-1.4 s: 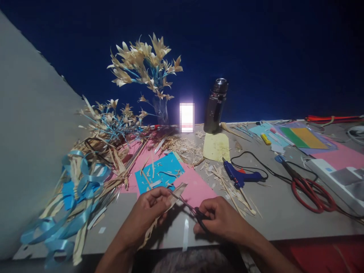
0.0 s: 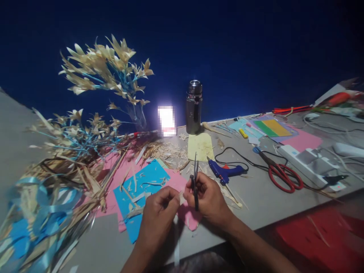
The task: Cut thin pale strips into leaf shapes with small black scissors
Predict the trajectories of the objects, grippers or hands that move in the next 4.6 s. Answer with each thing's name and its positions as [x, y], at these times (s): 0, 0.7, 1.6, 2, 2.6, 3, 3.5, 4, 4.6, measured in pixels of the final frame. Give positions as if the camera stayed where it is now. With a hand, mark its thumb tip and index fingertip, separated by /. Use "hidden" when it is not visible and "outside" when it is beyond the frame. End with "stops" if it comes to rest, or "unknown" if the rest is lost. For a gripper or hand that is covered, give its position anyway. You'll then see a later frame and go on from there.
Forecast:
small black scissors: [195, 182] [194, 189] [194, 185] [194, 189] [201, 179] [195, 188] [197, 186] [194, 189] [202, 186]
small pale leaf-shaped piece: [181, 198] [184, 199] [185, 203] [181, 199] [176, 196] [184, 196] [190, 199] [187, 198] [189, 202]
left hand: [179, 195]/[179, 208] [181, 196]/[182, 205] [187, 203]/[183, 208] [187, 202]/[182, 208] [182, 201]/[180, 206] [186, 191]/[183, 201] [187, 196]/[189, 203] [184, 197]/[185, 206] [183, 200]/[182, 210]
right hand: [184, 196]/[188, 189] [187, 195]/[192, 193] [185, 206]/[187, 196] [187, 206]/[188, 197] [190, 196]/[195, 190] [190, 202]/[194, 194] [189, 197]/[194, 191] [189, 197]/[193, 192] [195, 193]/[199, 189]

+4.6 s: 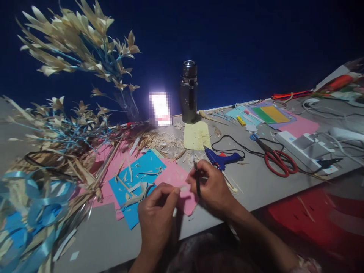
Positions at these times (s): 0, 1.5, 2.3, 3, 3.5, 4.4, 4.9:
small black scissors: [197, 174] [198, 171] [200, 173] [198, 174] [188, 195] [191, 189] [194, 178]
small pale leaf-shaped piece: [183, 190] [184, 194] [186, 199] [181, 195] [165, 187] [166, 192] [171, 195]
left hand: [177, 188]/[177, 198] [184, 192]/[180, 205] [183, 194]/[179, 206] [183, 195]/[181, 203] [168, 188]/[166, 195] [169, 192]/[166, 198] [172, 195]/[169, 199]
right hand: [189, 181]/[194, 177] [184, 199]/[185, 188] [189, 199]/[190, 187] [180, 196]/[187, 185] [179, 217]/[179, 209] [177, 213]/[184, 214] [178, 203]/[182, 197]

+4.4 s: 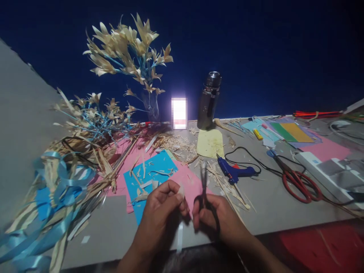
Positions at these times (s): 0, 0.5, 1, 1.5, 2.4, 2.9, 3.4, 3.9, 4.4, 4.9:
small black scissors: [204, 195] [209, 184] [198, 220] [200, 217] [196, 207] [209, 190] [213, 186] [200, 189] [191, 215] [190, 215]
small pale leaf-shaped piece: [181, 193] [186, 196] [179, 201] [179, 202] [180, 189] [187, 190] [192, 191] [185, 197] [179, 195] [177, 195]
left hand: [185, 193]/[180, 199] [188, 197]/[184, 200] [182, 201]/[177, 204] [184, 203]/[179, 206] [185, 191]/[178, 197] [190, 192]/[184, 195] [191, 196]/[188, 196] [187, 195]/[184, 200] [182, 193]/[178, 201] [181, 193]/[177, 202]
right hand: [190, 216]/[195, 219] [191, 206]/[194, 201] [200, 249]/[204, 250] [195, 241]/[203, 236] [193, 229]/[192, 226] [191, 212]/[194, 206] [193, 198]/[198, 195] [188, 212]/[191, 212] [188, 246]/[195, 240] [188, 245]/[199, 238]

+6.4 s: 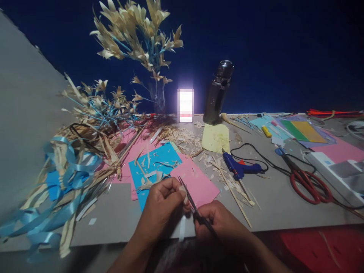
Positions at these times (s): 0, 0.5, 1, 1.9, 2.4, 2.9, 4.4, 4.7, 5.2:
small black scissors: [195, 210] [196, 216] [218, 182] [203, 208] [202, 209] [204, 208] [227, 178] [221, 174] [227, 174]
small pale leaf-shaped piece: [183, 193] [180, 198] [188, 203] [184, 194] [180, 191] [180, 190] [188, 191] [200, 194] [201, 196]
left hand: [188, 191]/[182, 198] [186, 197]/[179, 202] [192, 197]/[186, 200] [184, 192]/[175, 197] [185, 190]/[174, 195] [183, 188]/[177, 192] [184, 191]/[189, 192] [187, 196]/[197, 192] [201, 195]/[197, 203]
right hand: [196, 240]/[205, 237] [194, 244]/[204, 239] [196, 203]/[197, 191] [209, 233]/[214, 234] [208, 231]/[219, 229] [207, 234]/[217, 233] [202, 189]/[202, 183] [202, 192]/[202, 188] [204, 194]/[207, 188]

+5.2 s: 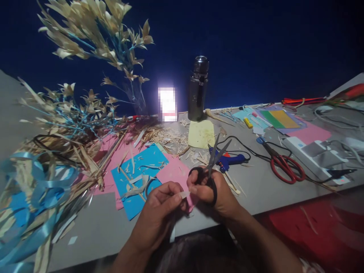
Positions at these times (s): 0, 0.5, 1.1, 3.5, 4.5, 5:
small black scissors: [209, 169] [202, 168] [207, 151] hidden [191, 185] [185, 183]
small pale leaf-shaped piece: [184, 195] [185, 192] [186, 173] hidden hidden hidden
long pale husk strip: [136, 191] [136, 191] [136, 191] hidden [139, 198] [163, 192]
left hand: [184, 194]/[181, 203] [185, 193]/[183, 200] [189, 174]/[185, 182] unknown
right hand: [187, 193]/[191, 186] [184, 192]/[185, 187] [185, 170]/[190, 166] [186, 223]/[186, 223] [197, 194]/[195, 185] [196, 190]/[192, 186]

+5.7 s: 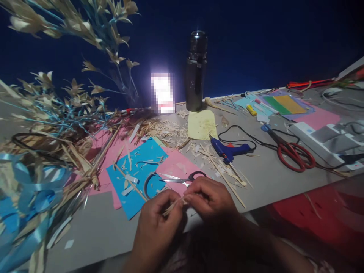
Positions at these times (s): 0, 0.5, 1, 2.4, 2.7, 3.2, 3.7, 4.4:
small black scissors: [186, 180] [186, 180] [186, 180] [190, 183] [184, 204] [192, 173] [194, 170] [195, 168]
long pale husk strip: [177, 203] [172, 194] [182, 192] [148, 183] [159, 182] [170, 199] [172, 200] [180, 197]
left hand: [183, 200]/[182, 213] [166, 199]/[164, 181] [182, 194]/[182, 202] [151, 192]/[142, 210] [159, 192]/[155, 207] [176, 195]/[169, 210] [174, 198]/[167, 212] [179, 196]/[179, 202]
right hand: [187, 192]/[186, 201] [191, 189]/[188, 200] [191, 195]/[181, 184] [195, 198]/[193, 196] [197, 233]/[200, 214] [179, 214]/[180, 188] [179, 206]/[182, 185] [180, 196]/[182, 186]

